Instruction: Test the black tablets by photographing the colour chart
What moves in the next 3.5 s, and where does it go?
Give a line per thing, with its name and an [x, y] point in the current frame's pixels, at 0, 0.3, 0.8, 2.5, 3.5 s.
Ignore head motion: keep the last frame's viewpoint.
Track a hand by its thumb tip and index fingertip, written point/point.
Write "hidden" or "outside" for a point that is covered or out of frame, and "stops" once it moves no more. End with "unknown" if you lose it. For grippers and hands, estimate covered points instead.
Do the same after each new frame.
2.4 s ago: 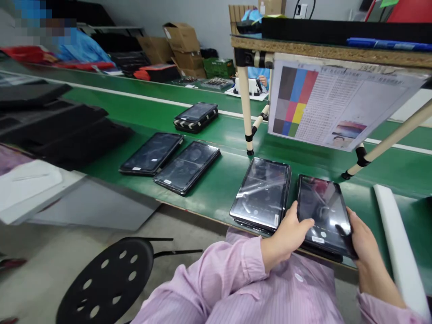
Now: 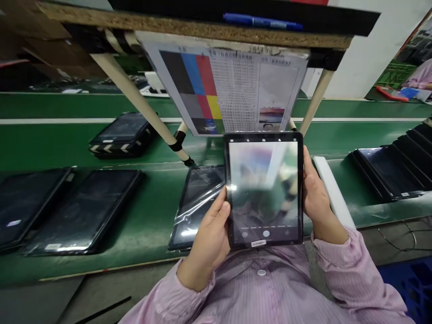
black tablet: [264, 189] [273, 202] [266, 202] [267, 201] [204, 206]
black tablet: [197, 205] [197, 205] [197, 205] [210, 205] hidden
left hand: [228, 199]/[228, 184] [260, 210]/[252, 194] [197, 209]/[206, 198] [185, 197]/[187, 187] unknown
right hand: [309, 169]/[301, 146] [294, 174]/[291, 168] [267, 199]/[260, 195] [274, 198]/[284, 182] [217, 198]/[234, 181]

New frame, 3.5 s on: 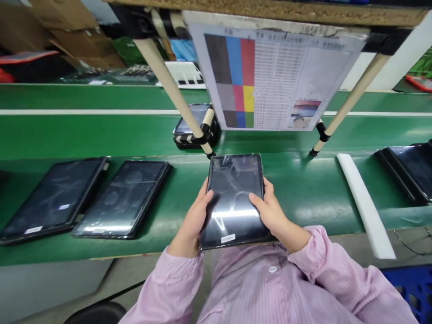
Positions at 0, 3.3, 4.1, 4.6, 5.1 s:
black tablet: [192, 121] hidden hidden [281, 145] [303, 192]

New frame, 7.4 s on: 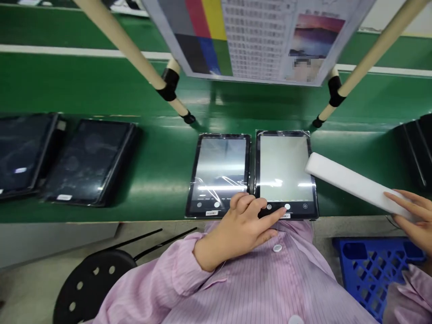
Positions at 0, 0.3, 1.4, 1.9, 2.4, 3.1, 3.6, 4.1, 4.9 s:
black tablet: [219, 175] [219, 175] [221, 174] [216, 174] [190, 137] [241, 110] [223, 120] [219, 156] [223, 173]
left hand: [277, 229]/[284, 211] [267, 236]/[280, 214] [211, 213]/[184, 174] [190, 180]/[191, 174] [135, 197]/[141, 166] [240, 195]/[88, 158] [142, 188]/[134, 145] [160, 196]/[151, 160] [187, 177]/[187, 164]
right hand: [393, 209]/[385, 195] [390, 208]/[383, 195] [322, 218]/[307, 210] [306, 206]/[290, 194] [275, 175]/[264, 130] [304, 149]/[268, 146] [308, 154]/[272, 128] [288, 136]/[302, 13] [334, 176]/[328, 164]

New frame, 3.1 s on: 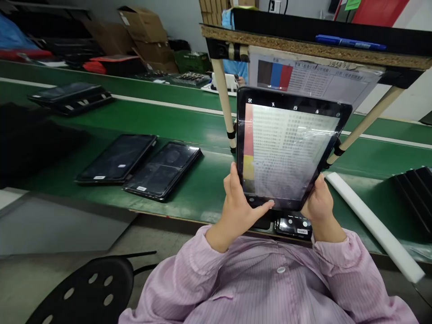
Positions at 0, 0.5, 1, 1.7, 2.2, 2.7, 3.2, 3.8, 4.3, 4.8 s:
black tablet: [287, 151] [278, 154] [273, 171] [251, 193] stops
black tablet: [294, 224] [294, 224] [294, 224] [294, 224] [306, 199] [303, 202] [305, 147] [297, 144] [298, 144] [297, 179]
left hand: [274, 202]/[231, 162] [236, 181]/[234, 160] [237, 189]/[232, 170] [230, 189]/[229, 181] [296, 226]/[286, 199] [294, 203]/[288, 189] [276, 207]/[241, 162] [280, 202]/[234, 163] [279, 205]/[234, 165] [249, 185]/[248, 166]
right hand: [321, 171]/[299, 170] [323, 172]/[303, 161] [318, 161]/[320, 128] [340, 205]/[335, 197] unknown

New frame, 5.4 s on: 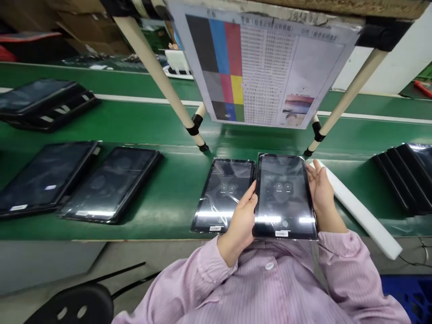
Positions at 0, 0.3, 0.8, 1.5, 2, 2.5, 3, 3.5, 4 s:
black tablet: [284, 195] [283, 197] [283, 197] [283, 197] [285, 198] [232, 196] [223, 196] [218, 200] [293, 201]
left hand: [258, 192]/[256, 182] [257, 197]/[258, 184] [216, 198]/[223, 189] [228, 204]/[238, 194] [270, 209]/[263, 187] [201, 205]/[205, 183] [197, 193]/[206, 185] [192, 199]/[191, 190] [273, 199]/[259, 175]
right hand: [326, 164]/[312, 157] [292, 192]/[282, 187] [307, 199]/[294, 186] [316, 200]/[304, 191] [316, 193]/[308, 182] [266, 193]/[267, 174] [243, 193]/[255, 185] [240, 197]/[253, 177] [330, 227]/[356, 195]

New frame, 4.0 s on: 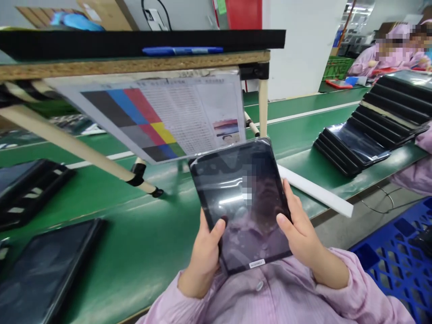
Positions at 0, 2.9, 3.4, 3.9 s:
black tablet: [244, 207] [370, 130] [370, 129] [370, 134]
left hand: [223, 214]/[215, 197] [210, 221]/[211, 221] [206, 223]/[209, 223] [226, 186]/[227, 187]
right hand: [275, 216]/[284, 181] [401, 144]/[381, 142] [364, 153]/[381, 147] [355, 162]/[376, 157]

